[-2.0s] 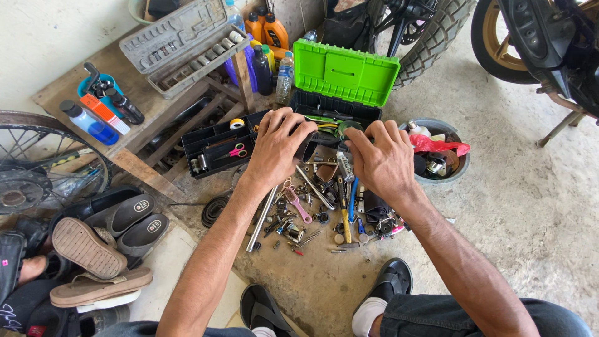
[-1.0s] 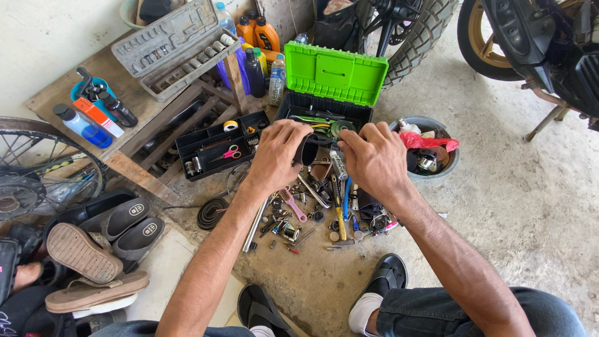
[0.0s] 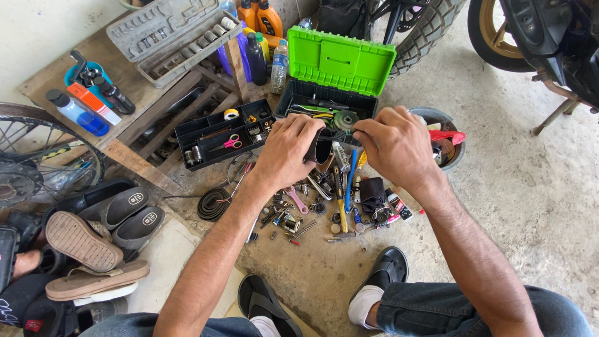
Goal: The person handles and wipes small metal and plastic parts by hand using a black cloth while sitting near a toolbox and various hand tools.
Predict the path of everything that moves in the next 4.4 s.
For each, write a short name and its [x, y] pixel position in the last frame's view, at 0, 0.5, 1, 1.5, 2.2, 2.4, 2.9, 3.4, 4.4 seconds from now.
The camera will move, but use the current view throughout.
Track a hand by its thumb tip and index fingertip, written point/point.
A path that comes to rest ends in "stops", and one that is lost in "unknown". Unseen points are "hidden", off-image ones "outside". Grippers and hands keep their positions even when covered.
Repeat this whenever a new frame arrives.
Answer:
black cylindrical metal housing: [316, 147] [304, 133] [313, 129] [320, 129] [305, 137] [292, 133] [290, 129] [288, 131] [298, 142]
teal-handled cleaning brush: [346, 136] [362, 103] [347, 131] [367, 105] [343, 123] [348, 144] [325, 144] [320, 143] [332, 139]
left hand: [312, 160]/[320, 124] [306, 154]/[305, 115] [339, 155]/[316, 108] [338, 152]/[311, 108] [307, 145]/[309, 114] [281, 144]/[299, 115] [286, 125]/[296, 114] [282, 126]/[293, 113] [278, 148]/[302, 119]
right hand: [358, 134]/[360, 129] [376, 112]/[378, 108] [351, 124]/[333, 152] [356, 126]/[344, 139] [340, 148]/[334, 133] [358, 152]/[356, 144] [336, 154]/[334, 143] [335, 154]/[331, 142] [344, 142]/[334, 129]

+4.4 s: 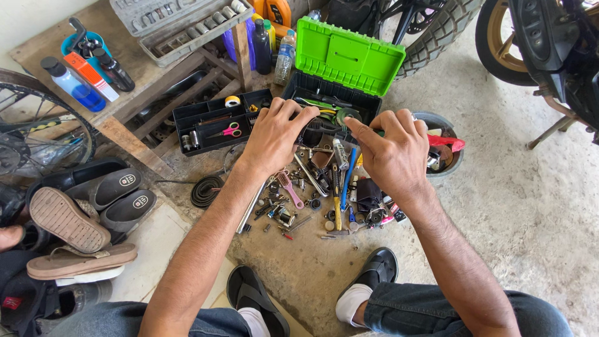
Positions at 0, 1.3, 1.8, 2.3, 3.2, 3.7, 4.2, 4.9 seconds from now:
black cylindrical metal housing: [307, 131] [303, 129] [315, 122] [330, 130] [334, 127] [291, 113] [289, 121] [296, 130]
teal-handled cleaning brush: [344, 131] [362, 122] [384, 104] [371, 106] [364, 107] [335, 118] [334, 137] [338, 122]
left hand: [286, 136]/[314, 108] [301, 149]/[311, 107] [329, 153]/[321, 115] [332, 161]/[331, 115] [339, 145]/[328, 105] [296, 130]/[290, 91] [293, 136]/[298, 99] [297, 146]/[306, 110]
right hand: [357, 135]/[348, 120] [364, 129]/[367, 118] [362, 125]/[351, 128] [335, 154]/[338, 111] [326, 143]/[342, 123] [344, 131]/[334, 131] [345, 145]/[342, 139] [347, 125]/[347, 110]

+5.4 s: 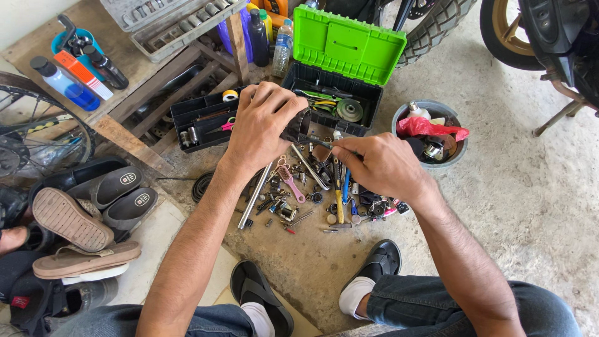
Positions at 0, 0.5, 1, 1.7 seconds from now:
black cylindrical metal housing: [296, 124] [286, 107] [314, 111] [329, 124]
teal-handled cleaning brush: [328, 144] [353, 108] [344, 130] [361, 106]
left hand: [292, 137]/[304, 105] [310, 123]/[292, 93] [306, 112]/[305, 99] [333, 161]/[331, 95]
right hand: [338, 153]/[338, 149] [347, 122]/[331, 133] [347, 129]/[326, 138] [328, 144]/[346, 128]

